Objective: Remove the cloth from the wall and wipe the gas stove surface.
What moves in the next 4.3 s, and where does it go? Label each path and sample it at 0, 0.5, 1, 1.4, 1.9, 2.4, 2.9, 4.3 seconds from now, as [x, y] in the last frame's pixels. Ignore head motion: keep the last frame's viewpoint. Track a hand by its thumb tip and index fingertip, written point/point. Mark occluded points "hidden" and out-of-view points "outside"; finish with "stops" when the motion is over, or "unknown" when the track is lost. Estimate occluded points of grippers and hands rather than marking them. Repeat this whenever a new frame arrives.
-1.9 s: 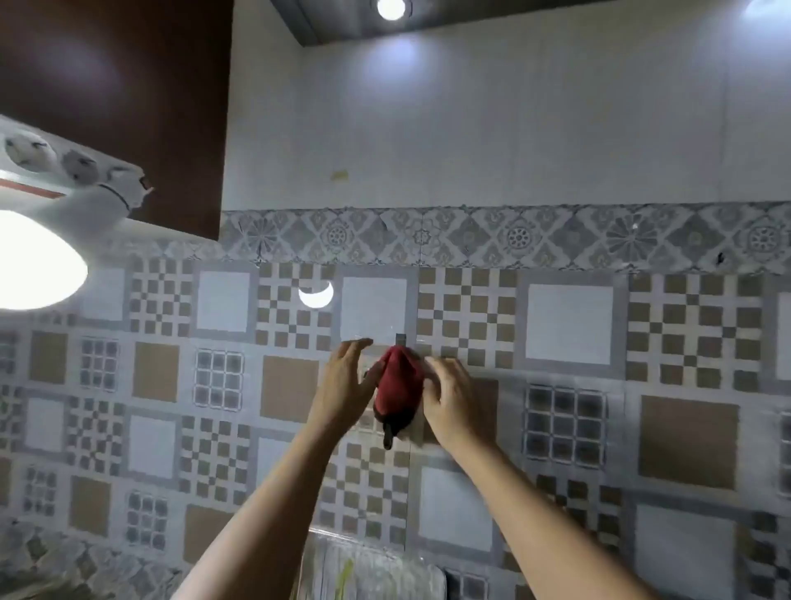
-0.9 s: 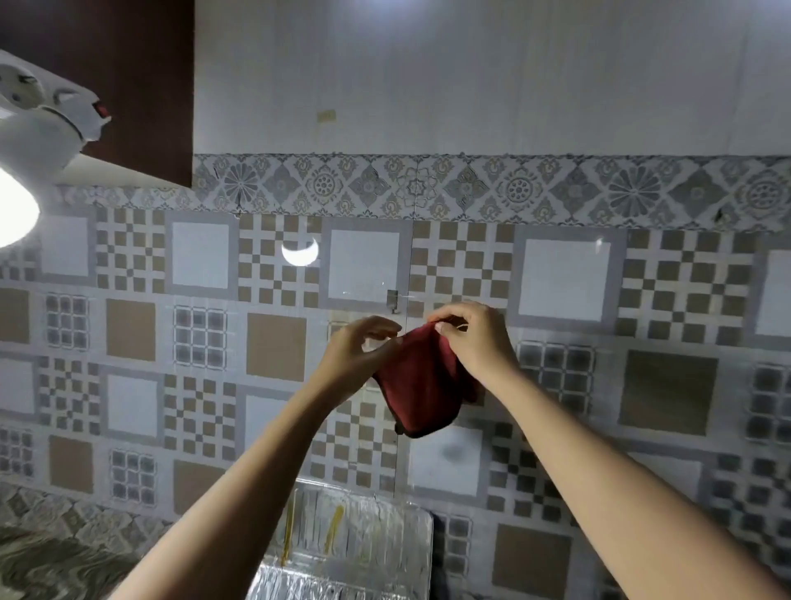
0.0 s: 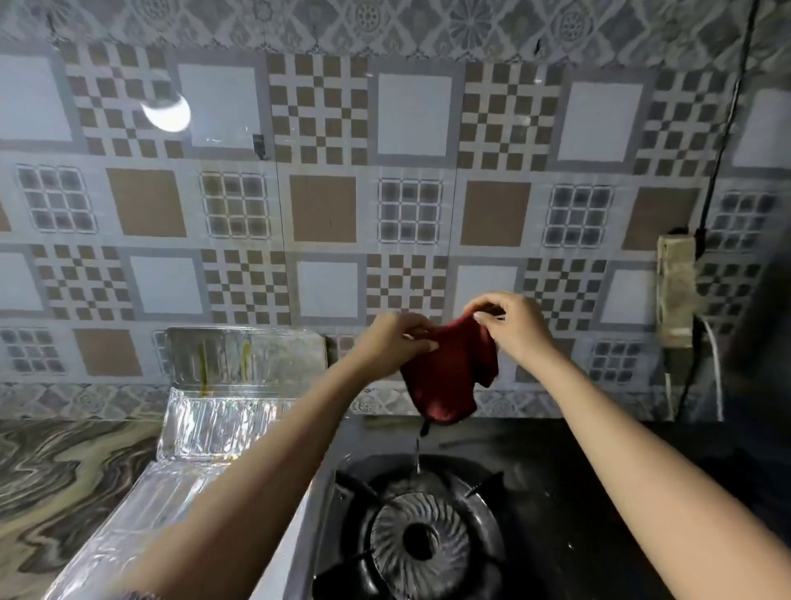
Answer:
red cloth with black trim: [447, 367] [498, 424] [396, 425] [375, 431] [363, 433] [360, 426] [423, 426] [611, 432]
left hand: [430, 341]/[435, 328] [477, 415]/[477, 391] [360, 432]/[364, 414] [340, 443]/[342, 435] [339, 451]/[325, 429] [339, 450]/[326, 428] [376, 428]/[364, 412] [528, 430]/[518, 414]
right hand: [473, 313]/[461, 311] [488, 370]/[476, 372] [369, 397]/[356, 402] [352, 415]/[336, 389] [350, 441]/[336, 399] [347, 435]/[339, 404] [411, 434]/[398, 410] [631, 452]/[598, 424]

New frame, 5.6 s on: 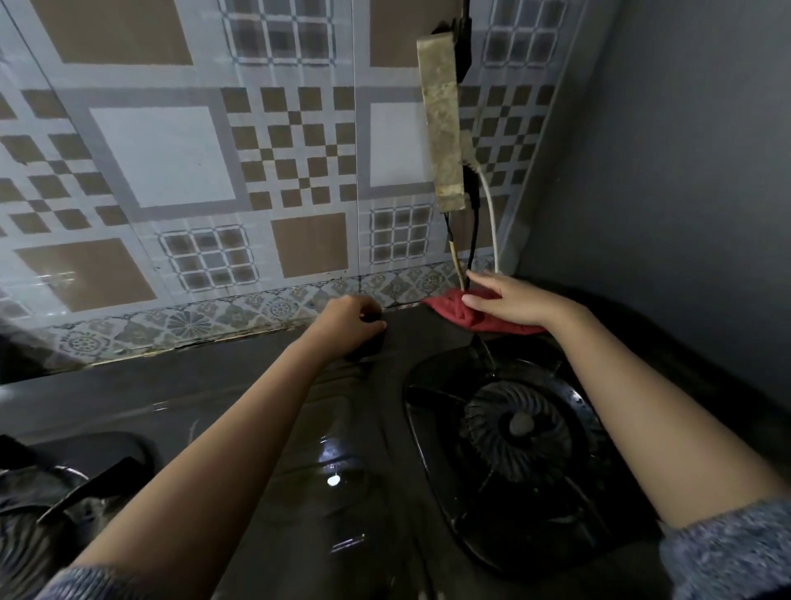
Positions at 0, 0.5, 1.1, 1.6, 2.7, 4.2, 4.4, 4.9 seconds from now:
red cloth with black trim: [476, 313] [407, 324] [276, 366] [215, 410] [322, 389] [299, 557] [259, 567] outside
left hand: [384, 322]/[380, 308] [317, 343]/[317, 320] [156, 397]/[161, 355] [107, 410]/[116, 364] [185, 388]/[188, 366] [211, 442]/[235, 402] [212, 441]/[234, 403] [229, 443]/[228, 427]
right hand: [460, 299]/[461, 274] [394, 331]/[399, 301] [254, 390]/[276, 347] [163, 442]/[206, 386] [277, 387]/[284, 350] [221, 515]/[273, 457] [185, 541]/[228, 472] outside

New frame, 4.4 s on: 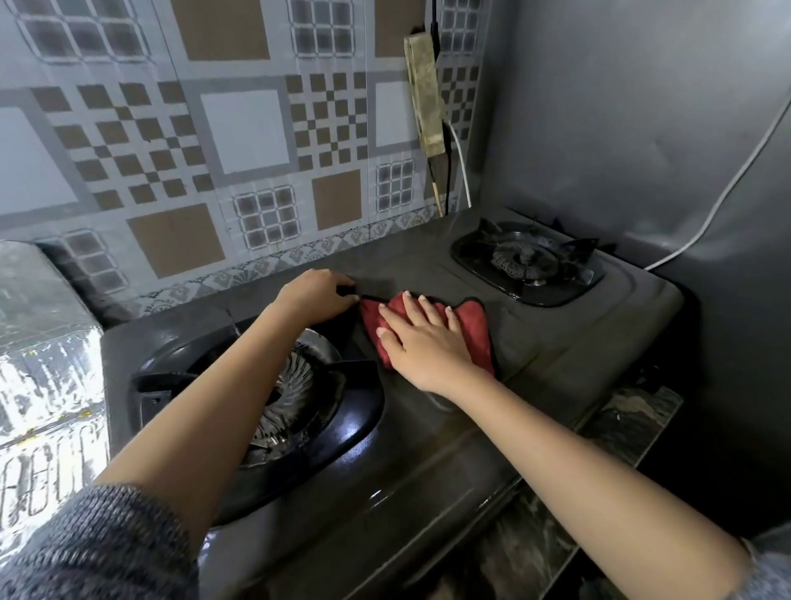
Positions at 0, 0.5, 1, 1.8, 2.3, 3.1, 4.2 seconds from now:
red cloth with black trim: [426, 334] [452, 354] [533, 326] [516, 398] [590, 368] [657, 296] [501, 414]
left hand: [358, 295]/[354, 280] [370, 293]/[356, 294] [436, 296]/[416, 291] [440, 317]/[428, 297] [476, 313]/[462, 319] [519, 316]/[502, 312] outside
right hand: [383, 327]/[381, 301] [421, 373]/[390, 351] [503, 325]/[485, 302] [483, 399]/[456, 363] [578, 375]/[536, 360] [653, 277]/[627, 272] [444, 433]/[416, 395]

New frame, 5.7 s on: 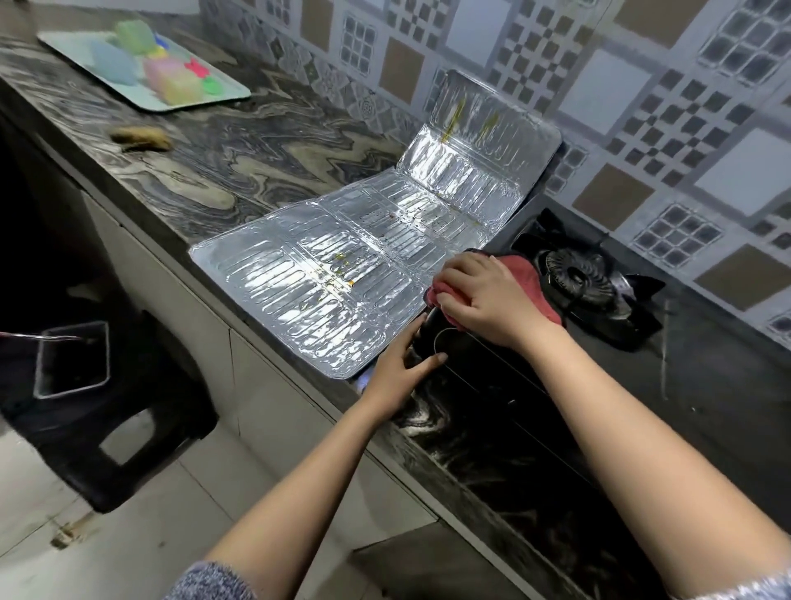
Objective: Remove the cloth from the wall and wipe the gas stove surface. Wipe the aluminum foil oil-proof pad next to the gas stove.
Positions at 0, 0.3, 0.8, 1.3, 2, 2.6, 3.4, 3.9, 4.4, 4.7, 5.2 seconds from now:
red cloth with black trim: [504, 287] [503, 297] [529, 339] [597, 396] [663, 447] [495, 282] [365, 283] [368, 297] [360, 294] [349, 293] [305, 279]
left hand: [447, 356]/[432, 316] [446, 358]/[431, 317] [444, 359]/[434, 322] [448, 360]/[431, 321] [434, 319]/[438, 314] [309, 224]/[313, 220] [238, 229]/[254, 221] [241, 232]/[254, 219] stops
right hand: [438, 294]/[430, 284] [439, 315]/[430, 289] [471, 342]/[468, 297] [532, 386]/[548, 340] [638, 404]/[641, 377] [486, 223]/[493, 216] [339, 271]/[358, 259] [338, 291]/[376, 298] [318, 276]/[345, 263] [330, 276]/[371, 275] [286, 259]/[325, 254]

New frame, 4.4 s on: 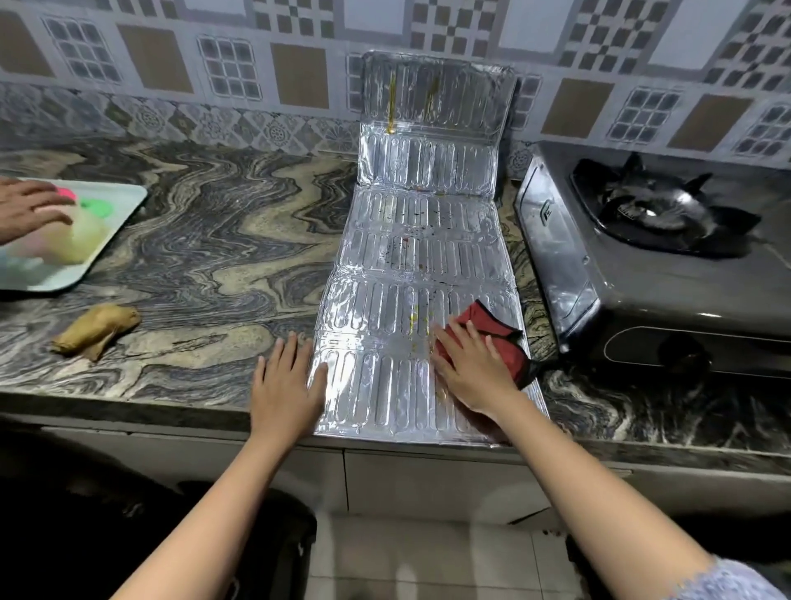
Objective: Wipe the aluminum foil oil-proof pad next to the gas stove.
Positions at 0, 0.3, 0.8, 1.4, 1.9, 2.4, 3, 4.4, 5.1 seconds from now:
red cloth with black trim: [482, 344] [473, 350] [417, 364] [372, 363] [395, 324] [447, 319] [422, 283] [429, 264] [415, 237]
left hand: [323, 364]/[307, 338] [323, 365]/[307, 336] [323, 363]/[309, 336] [310, 369]/[310, 335] [306, 372]/[308, 336] [333, 331]/[322, 301] [333, 330]/[322, 299] [352, 268]/[332, 244] [351, 268]/[334, 239]
right hand: [430, 353]/[433, 321] [457, 349]/[465, 315] [390, 359]/[408, 324] [334, 369]/[353, 326] [367, 326]/[374, 294] [423, 321]/[430, 293] [396, 273]/[416, 254] [412, 263]/[413, 245] [392, 231]/[403, 213]

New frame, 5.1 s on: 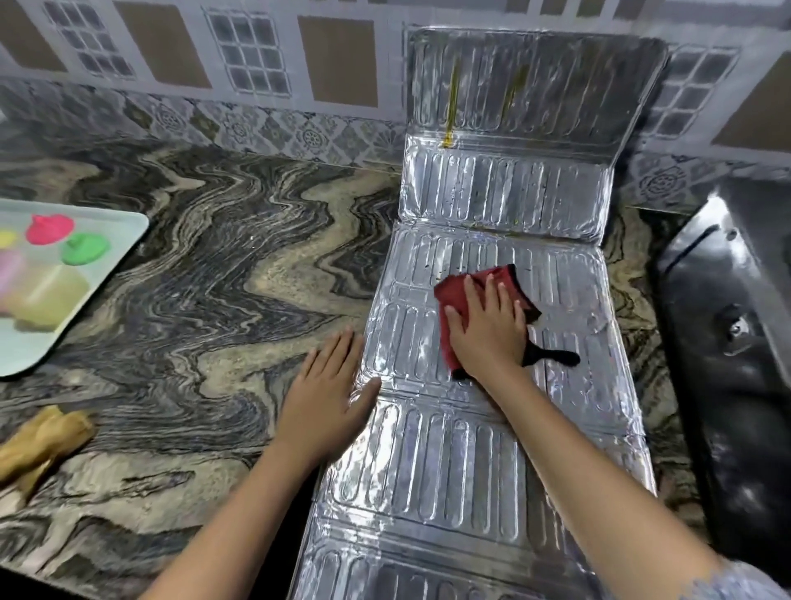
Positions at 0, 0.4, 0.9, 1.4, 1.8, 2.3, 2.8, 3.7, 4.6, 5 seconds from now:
red cloth with black trim: [482, 312] [435, 313] [379, 385] [327, 376] [358, 412] [520, 478] [536, 409] [409, 368] [474, 339] [487, 340]
aluminum foil oil-proof pad: [494, 334] [497, 338] [430, 463] [386, 534] [426, 545] [429, 552] [432, 531] [445, 478] [434, 459] [432, 446]
left hand: [378, 376]/[359, 323] [376, 383]/[358, 331] [307, 505]/[293, 428] outside/[234, 541] [283, 547]/[277, 467] [287, 552]/[281, 468] [287, 555]/[281, 470] [331, 407]/[326, 347] [333, 397]/[323, 340] [357, 359]/[344, 313]
right hand: [448, 303]/[468, 272] [406, 306]/[420, 273] [344, 377]/[364, 336] [294, 369]/[314, 330] [327, 409]/[343, 363] [485, 464]/[503, 417] [515, 388]/[556, 369] [381, 356]/[400, 320] [449, 336]/[456, 301] [465, 341]/[470, 304]

